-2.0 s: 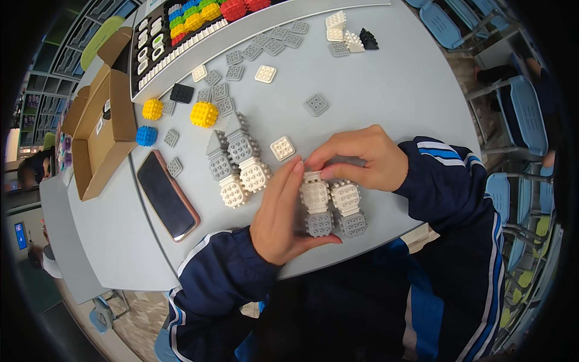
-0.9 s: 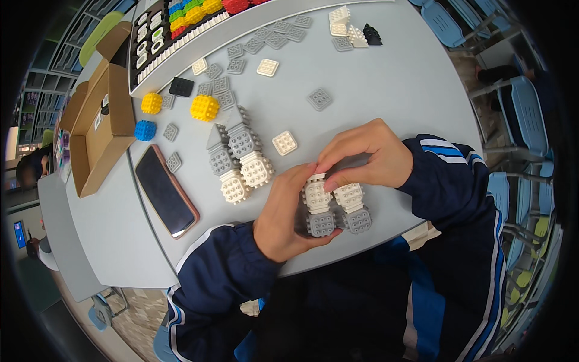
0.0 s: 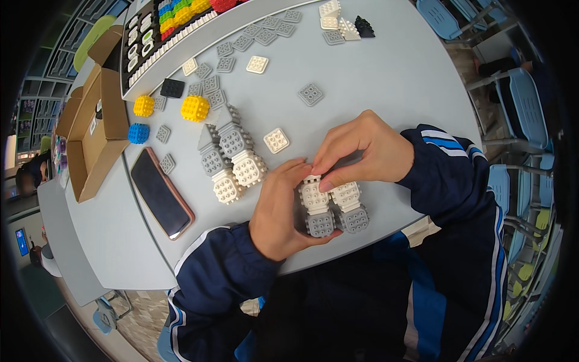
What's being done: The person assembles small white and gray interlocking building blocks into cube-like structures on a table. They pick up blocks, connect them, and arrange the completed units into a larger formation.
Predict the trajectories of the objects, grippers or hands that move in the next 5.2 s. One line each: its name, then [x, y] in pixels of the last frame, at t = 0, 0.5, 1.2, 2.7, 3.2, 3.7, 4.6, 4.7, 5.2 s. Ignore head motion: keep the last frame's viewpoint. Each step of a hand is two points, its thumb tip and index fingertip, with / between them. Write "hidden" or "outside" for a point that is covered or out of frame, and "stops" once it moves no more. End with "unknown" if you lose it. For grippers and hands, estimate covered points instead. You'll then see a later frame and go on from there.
white and gray block stack: [318, 208] [320, 212] [323, 211] [334, 208] stops
white square connector plate: [276, 140] [276, 140] [302, 130] [351, 167] [349, 167] [342, 166] [349, 168] stops
left hand: [331, 228]/[308, 166] [334, 231]/[313, 176] [333, 231]/[320, 168] [343, 231]/[339, 163] [343, 231]/[341, 164] [345, 228]/[334, 164] [342, 231]/[341, 165] stops
right hand: [330, 191]/[317, 177] [329, 194]/[322, 180] [316, 140]/[304, 132] [364, 178]/[351, 163] [361, 188]/[344, 165] [356, 195]/[338, 166] [360, 197]/[349, 171] stops

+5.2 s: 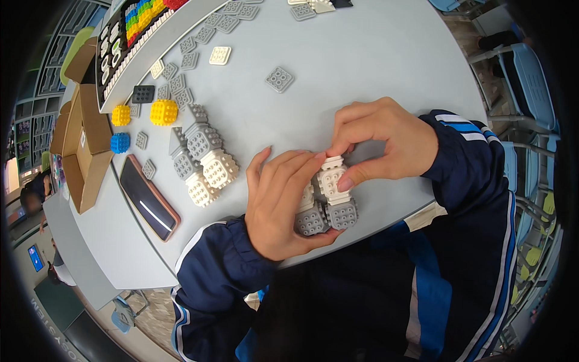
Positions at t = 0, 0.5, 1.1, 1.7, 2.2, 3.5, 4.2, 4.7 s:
white and gray block stack: [308, 210] [308, 210] [308, 210] [290, 204] [293, 201] [297, 202] stops
white triangular studded block: [321, 5] [321, 5] outside [280, 146] [282, 148] [284, 153] stops
left hand: [329, 227]/[323, 156] [332, 231]/[324, 165] [340, 222]/[305, 128] [306, 221]/[259, 153] [307, 224]/[263, 155] [308, 224]/[281, 154] [311, 223]/[277, 155] [309, 222]/[284, 158]
right hand: [346, 192]/[335, 161] [344, 193]/[343, 168] [326, 4]/outside [287, 150]/[273, 133] [288, 149]/[277, 136] [317, 195]/[279, 144] [318, 189]/[271, 148] [314, 187]/[276, 148]

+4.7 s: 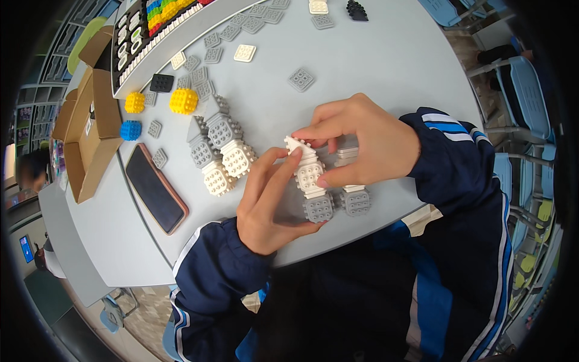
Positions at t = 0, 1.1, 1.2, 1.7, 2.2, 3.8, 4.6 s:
white and gray block stack: [314, 192] [307, 170] stops
white triangular studded block: hidden [325, 52] [341, 92] [345, 130] [333, 133] [331, 110] [329, 127]
left hand: [319, 217]/[301, 151] [347, 221]/[347, 192] [350, 215]/[355, 184] [343, 209]/[359, 175] [343, 212]/[354, 181] [337, 214]/[355, 177] [337, 205]/[351, 169]
right hand: [327, 181]/[294, 142] [330, 56]/[328, 39] [337, 100]/[342, 85] [318, 108]/[353, 105] [341, 145]/[335, 125] [340, 116]/[327, 98] [339, 130]/[321, 114]

